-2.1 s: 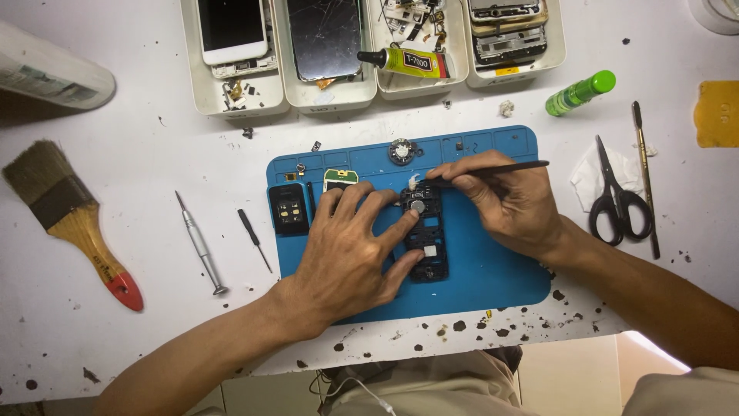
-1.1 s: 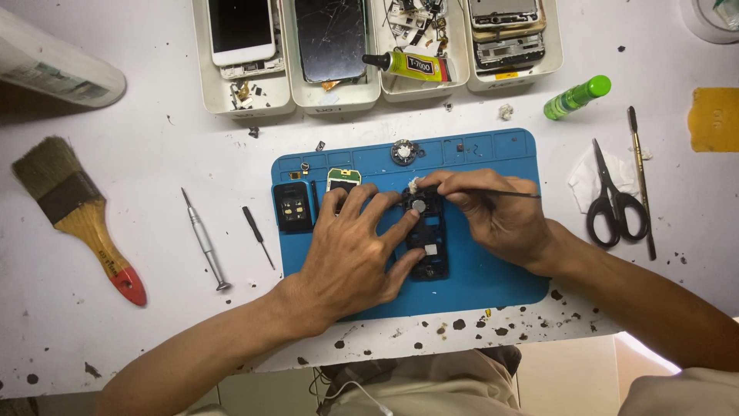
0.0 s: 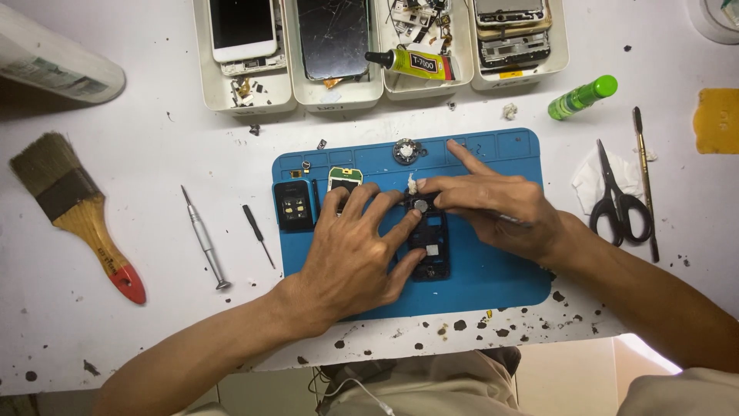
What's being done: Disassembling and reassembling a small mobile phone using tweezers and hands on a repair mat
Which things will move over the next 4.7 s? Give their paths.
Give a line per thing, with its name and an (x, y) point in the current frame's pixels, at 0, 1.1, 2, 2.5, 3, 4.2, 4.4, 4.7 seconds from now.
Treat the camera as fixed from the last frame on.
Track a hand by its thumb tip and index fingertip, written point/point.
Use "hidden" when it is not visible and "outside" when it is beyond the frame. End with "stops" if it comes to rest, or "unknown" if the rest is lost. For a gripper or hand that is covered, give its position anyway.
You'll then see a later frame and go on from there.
black tweezers: (476, 209) (516, 176) (518, 175) (497, 200) (498, 222) (514, 191) stops
small white tissue wad: (412, 185) (438, 174) (443, 176) (431, 186) (430, 198) (423, 213) stops
left hand: (421, 251)/(417, 216) (420, 251)/(418, 216) (421, 252)/(420, 216) (422, 252)/(418, 218) (420, 251)/(419, 215) (413, 214)/(407, 196) (416, 218)/(413, 197) (416, 221)/(422, 194)
right hand: (447, 208)/(435, 209) (481, 179)/(469, 180) (480, 175)/(468, 175) (467, 199)/(454, 200) (471, 218)/(453, 220) (492, 199)/(472, 195) (487, 203)/(466, 196) (479, 203)/(466, 201)

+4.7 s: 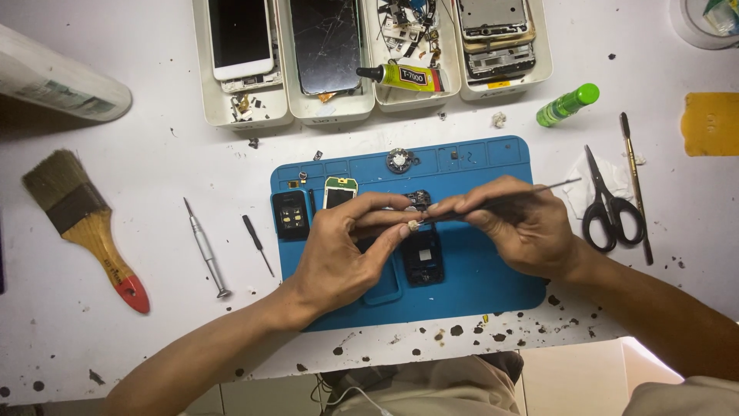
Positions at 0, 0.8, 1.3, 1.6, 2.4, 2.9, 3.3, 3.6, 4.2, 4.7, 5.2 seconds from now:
black tweezers: (499, 201) (485, 171) (487, 170) (481, 172) (479, 171) (497, 157) (486, 189) (484, 185) (502, 169) (497, 164) (492, 160)
small white tissue wad: (413, 225) (422, 194) (423, 196) (417, 193) (420, 192) (427, 186) (431, 194) (428, 195) (436, 190) stops
left hand: (407, 228)/(412, 202) (420, 257)/(418, 220) (417, 257)/(419, 219) (418, 259)/(419, 225) (418, 255)/(420, 220) (419, 255)/(420, 221) (430, 279)/(417, 220) stops
right hand: (468, 209)/(455, 208) (456, 178)/(445, 179) (459, 177)/(447, 179) (454, 175)/(442, 177) (452, 181)/(442, 174) (468, 172)/(457, 165) (462, 197)/(452, 186) (459, 197)/(449, 186) (469, 183)/(462, 170) (449, 214)/(435, 213) (464, 174)/(455, 171)

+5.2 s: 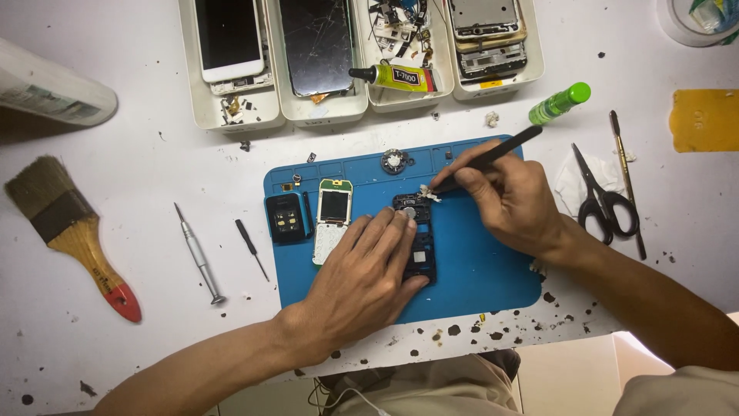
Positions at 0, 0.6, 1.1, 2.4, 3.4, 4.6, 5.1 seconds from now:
black tweezers: (485, 159) (485, 164) (484, 156) (480, 203) (487, 175) (480, 157) (487, 170)
small white tissue wad: (428, 193) (425, 194) (427, 197) (420, 196) (427, 206) stops
left hand: (428, 282)/(412, 222) (428, 280)/(413, 222) (428, 279)/(411, 221) (428, 279)/(413, 222) (428, 280)/(412, 221) (427, 280)/(426, 217) (428, 279)/(424, 214)
right hand: (457, 175)/(448, 171) (456, 179)/(448, 173) (458, 172)/(448, 170) (452, 211)/(446, 202) (454, 193)/(448, 184) (454, 184)/(449, 170) (458, 195)/(453, 182)

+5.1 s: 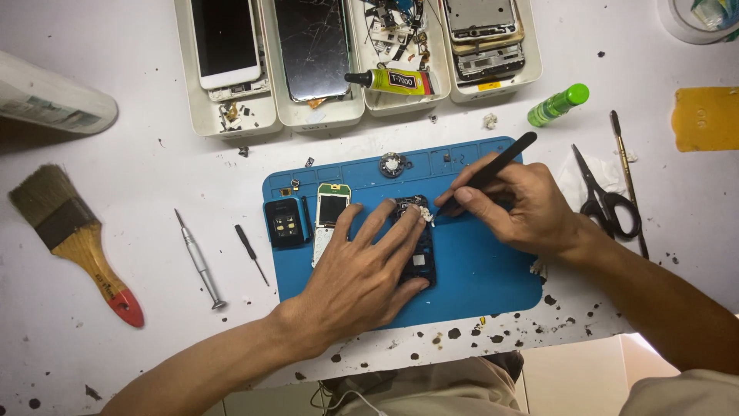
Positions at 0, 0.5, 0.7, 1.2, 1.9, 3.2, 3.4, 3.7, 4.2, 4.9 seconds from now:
black tweezers: (485, 174) (482, 191) (492, 182) (485, 186) (481, 176) (472, 210) (484, 174) (491, 177) (483, 189) (490, 189)
right hand: (455, 200)/(450, 186) (452, 211)/(445, 192) (462, 200)/(454, 185) (455, 206)/(447, 191) (454, 194)/(443, 189) (446, 215)/(441, 206) (457, 190)/(448, 185) (463, 195)/(457, 188) (455, 203)/(450, 191) (462, 201)/(458, 186)

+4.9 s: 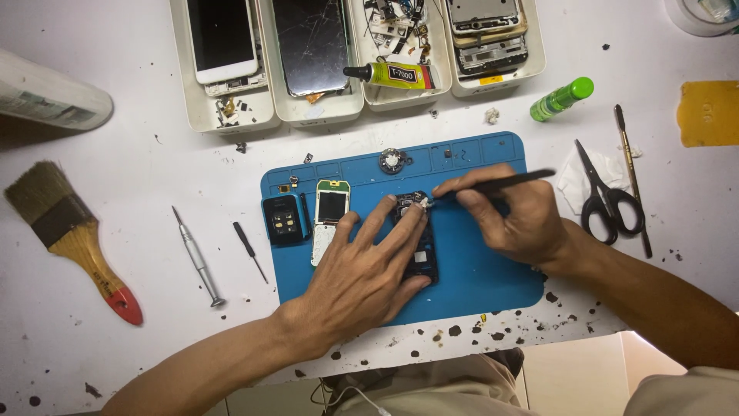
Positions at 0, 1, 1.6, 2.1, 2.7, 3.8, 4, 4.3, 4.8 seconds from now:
black tweezers: (492, 186) (486, 169) (495, 177) (489, 198) (483, 182) (489, 154) (478, 192) (472, 195) (488, 154)
right hand: (463, 198)/(459, 182) (459, 184)/(450, 177) (465, 196)/(456, 182) (457, 210)/(454, 196) (455, 199)/(444, 190) (465, 172)/(457, 166) (452, 206)/(443, 191) (449, 205)/(441, 196) (463, 175)/(457, 169)

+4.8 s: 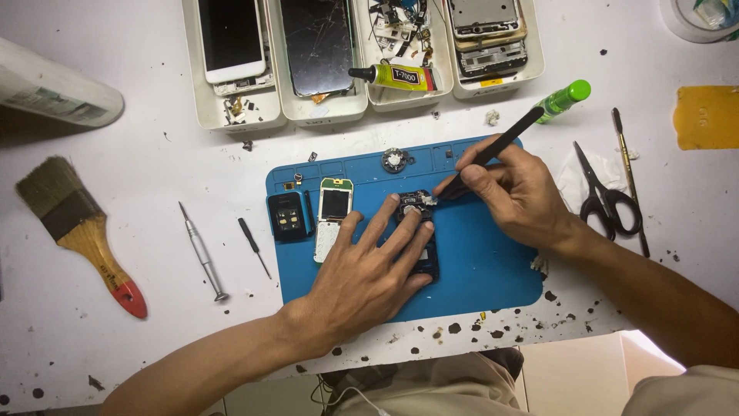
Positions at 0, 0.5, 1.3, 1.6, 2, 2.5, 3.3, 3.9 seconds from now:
black tweezers: (488, 154) (502, 174) (471, 186) (492, 138) (497, 172) (505, 144) (530, 147) (489, 177)
small white tissue wad: (428, 199) (430, 202) (425, 201) (433, 195) (433, 200) (444, 193) (423, 149) (423, 149)
right hand: (464, 174)/(457, 168) (481, 193)/(461, 184) (449, 198)/(438, 191) (478, 152)/(459, 162) (470, 190)/(452, 188) (478, 165)/(462, 171) (502, 177)/(484, 171) (461, 195)/(452, 180)

